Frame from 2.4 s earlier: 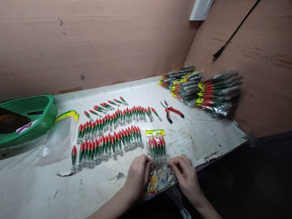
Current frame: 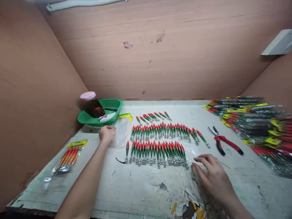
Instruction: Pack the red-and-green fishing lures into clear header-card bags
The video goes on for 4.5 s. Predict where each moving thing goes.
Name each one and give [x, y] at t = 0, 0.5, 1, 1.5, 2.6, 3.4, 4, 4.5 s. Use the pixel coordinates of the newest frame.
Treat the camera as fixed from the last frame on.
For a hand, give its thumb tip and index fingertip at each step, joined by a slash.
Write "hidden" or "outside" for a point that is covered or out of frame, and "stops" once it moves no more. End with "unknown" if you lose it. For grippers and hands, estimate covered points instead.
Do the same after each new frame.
clear bag with yellow header card: [120, 130] [121, 129] [147, 145] [155, 152] [155, 157] [158, 158] [150, 161] [153, 163]
red-and-green fishing lure: [184, 155] [186, 155] [169, 173] [160, 164] [164, 161] [156, 166] [145, 161] [149, 163]
red-and-green fishing lure: [180, 153] [180, 153] [180, 153] [180, 153] [180, 153] [180, 153] [183, 152] [172, 156]
left hand: [115, 127]/[112, 128] [110, 134]/[109, 133] [151, 151]/[145, 148] [151, 155]/[159, 153] [154, 157]/[160, 153] [159, 161]/[168, 157] [148, 157]/[151, 150] [152, 156]/[158, 155]
right hand: [196, 163]/[194, 162] [191, 167]/[190, 166] [187, 201]/[180, 197] [180, 184]/[169, 174] [185, 175]/[184, 166] [179, 178]/[173, 171] [186, 164]/[184, 162] unknown

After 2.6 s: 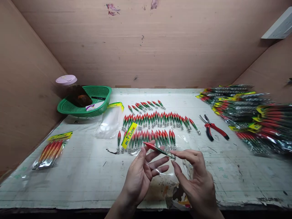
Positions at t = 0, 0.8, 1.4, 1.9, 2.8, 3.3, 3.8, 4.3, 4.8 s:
clear bag with yellow header card: [147, 147] [150, 149] [142, 151] [145, 154] [143, 154] [143, 155] [147, 155] stops
red-and-green fishing lure: [156, 150] [148, 155] [137, 151] [142, 152] [139, 153] [139, 155] [143, 155] stops
red-and-green fishing lure: [173, 139] [173, 139] [175, 140] [165, 144] [142, 152] [142, 154] [146, 153] [144, 152] [146, 153]
red-and-green fishing lure: [171, 138] [171, 138] [171, 138] [171, 138] [171, 138] [187, 139] [176, 188] [168, 170] [166, 168]
left hand: [146, 147]/[152, 142] [152, 151]/[160, 146] [140, 147]/[144, 140] [144, 146]/[151, 144] [140, 148]/[143, 141] [142, 147]/[145, 141] [146, 147]/[149, 142] [144, 147]/[149, 142] [145, 147]/[152, 143]
right hand: [177, 163]/[176, 154] [171, 166]/[166, 160] [178, 150]/[175, 149] unknown

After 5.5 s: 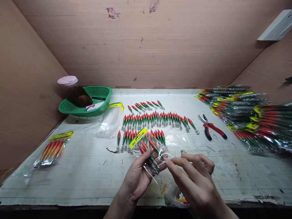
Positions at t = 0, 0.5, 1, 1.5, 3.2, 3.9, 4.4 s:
clear bag with yellow header card: [150, 155] [137, 158] [139, 158] [142, 156] [145, 158] [151, 158] [176, 163]
red-and-green fishing lure: [146, 156] [133, 158] [135, 158] [137, 157] [138, 160] [145, 163] [172, 165]
red-and-green fishing lure: [149, 154] [137, 156] [138, 156] [140, 155] [141, 158] [148, 161] [175, 164]
red-and-green fishing lure: [155, 148] [139, 153] [140, 153] [142, 152] [144, 155] [151, 159] [178, 162]
red-and-green fishing lure: [163, 138] [163, 139] [174, 139] [162, 164] [147, 153] [155, 157] [181, 162]
red-and-green fishing lure: [160, 138] [160, 138] [167, 139] [170, 140] [165, 172] [158, 155] [183, 161]
left hand: [151, 150]/[158, 148] [138, 151]/[141, 146] [139, 150]/[143, 146] [142, 149]/[146, 145] [145, 150]/[147, 144] [155, 155]/[158, 151] [182, 188]/[168, 159]
right hand: [177, 173]/[166, 162] [168, 149]/[165, 145] [177, 148]/[175, 145] [181, 192]/[172, 186] [182, 202]/[173, 195] [178, 172]/[171, 169] [195, 184]/[190, 185]

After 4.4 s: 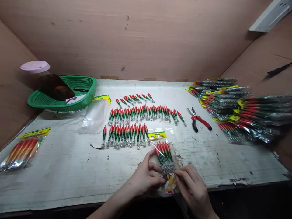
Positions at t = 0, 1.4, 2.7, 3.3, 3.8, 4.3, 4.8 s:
clear bag with yellow header card: [163, 156] [176, 159] [168, 163] [170, 162] [168, 162] [168, 159] [168, 159]
red-and-green fishing lure: [159, 158] [171, 160] [162, 161] hidden hidden hidden hidden
red-and-green fishing lure: [162, 157] [175, 161] [165, 161] hidden hidden hidden hidden
red-and-green fishing lure: [165, 156] [178, 160] [169, 161] hidden hidden hidden hidden
red-and-green fishing lure: [167, 155] [181, 159] [172, 162] [173, 164] hidden hidden hidden
red-and-green fishing lure: [170, 154] [185, 159] [177, 163] [178, 164] [177, 164] [177, 162] [176, 160]
left hand: [167, 180]/[156, 152] [176, 188]/[180, 188] [157, 178]/[159, 186] [164, 188]/[174, 168] [161, 184]/[175, 168] [161, 179]/[174, 164] [160, 177]/[174, 164]
right hand: [179, 175]/[175, 176] [178, 188]/[179, 192] [186, 194]/[182, 193] [193, 192]/[187, 182] [182, 187]/[178, 178] [177, 181]/[175, 173] [172, 175]/[172, 167]

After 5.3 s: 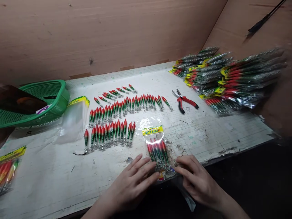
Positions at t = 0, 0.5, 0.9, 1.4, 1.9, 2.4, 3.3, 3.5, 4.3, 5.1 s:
clear bag with yellow header card: [156, 150] [156, 151] [157, 151] [155, 145] [152, 139] [152, 138] [151, 136] [151, 136] [153, 134] [153, 133]
red-and-green fishing lure: [150, 152] [149, 152] hidden hidden hidden hidden [145, 137] [145, 136] [146, 133] [146, 133]
red-and-green fishing lure: [154, 151] [153, 151] hidden hidden hidden hidden [148, 136] [148, 136] [149, 133] [150, 133]
red-and-green fishing lure: [157, 150] [157, 150] hidden hidden hidden hidden [151, 135] [151, 135] [152, 132] [153, 132]
red-and-green fishing lure: [161, 150] [160, 150] hidden hidden hidden hidden [154, 134] [154, 134] [156, 132] [156, 131]
red-and-green fishing lure: [164, 149] [164, 149] [163, 149] [161, 145] [159, 137] [159, 135] [157, 133] [158, 133] [159, 131] [159, 131]
left hand: [145, 182]/[158, 174] [148, 186]/[151, 184] [158, 171]/[162, 150] [152, 163]/[160, 147] [153, 154]/[160, 137] [153, 155]/[159, 139] [142, 152]/[145, 156] [142, 153]/[145, 153] [143, 149]/[145, 155] [143, 147]/[144, 150]
right hand: [186, 174]/[174, 170] [178, 184]/[173, 180] [179, 171]/[179, 179] [167, 160]/[162, 156] [163, 153]/[159, 151] [162, 151]/[161, 149] [153, 150]/[151, 149] [153, 150]/[152, 149] [151, 147]/[152, 148] [152, 144]/[150, 147]

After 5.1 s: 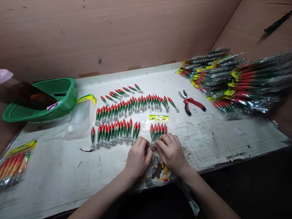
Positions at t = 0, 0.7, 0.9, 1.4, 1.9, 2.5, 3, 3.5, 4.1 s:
red-and-green fishing lure: [152, 133] [152, 133] [152, 133] [152, 132] [153, 132] [153, 132] [153, 135] [152, 141] [152, 139]
red-and-green fishing lure: [156, 133] [155, 133] [155, 133] [155, 132] [156, 131] [156, 131] [156, 135] [156, 141] [156, 139]
red-and-green fishing lure: [159, 133] [159, 132] [158, 133] [158, 132] [159, 131] [159, 131] [159, 134] [159, 140] [159, 138]
red-and-green fishing lure: [162, 132] [162, 131] [161, 132] [161, 131] [163, 130] [163, 130] [162, 134] [163, 140] [163, 138]
red-and-green fishing lure: [165, 132] [165, 131] [164, 131] [164, 131] [166, 130] [166, 130] [166, 134] [166, 140] [166, 138]
left hand: [148, 147]/[149, 151] [150, 148]/[151, 152] [149, 148]/[150, 151] [150, 149]/[153, 143] [151, 146]/[157, 141] [147, 146]/[154, 141] [147, 144]/[150, 146] [149, 146]/[150, 151] [148, 150]/[150, 156]
right hand: [157, 145]/[156, 147] [156, 145]/[157, 148] [156, 146]/[156, 149] [158, 145]/[156, 148] [157, 141]/[156, 145] [156, 141]/[156, 145] [156, 147]/[156, 148] [159, 154]/[159, 157] [157, 155]/[160, 158]

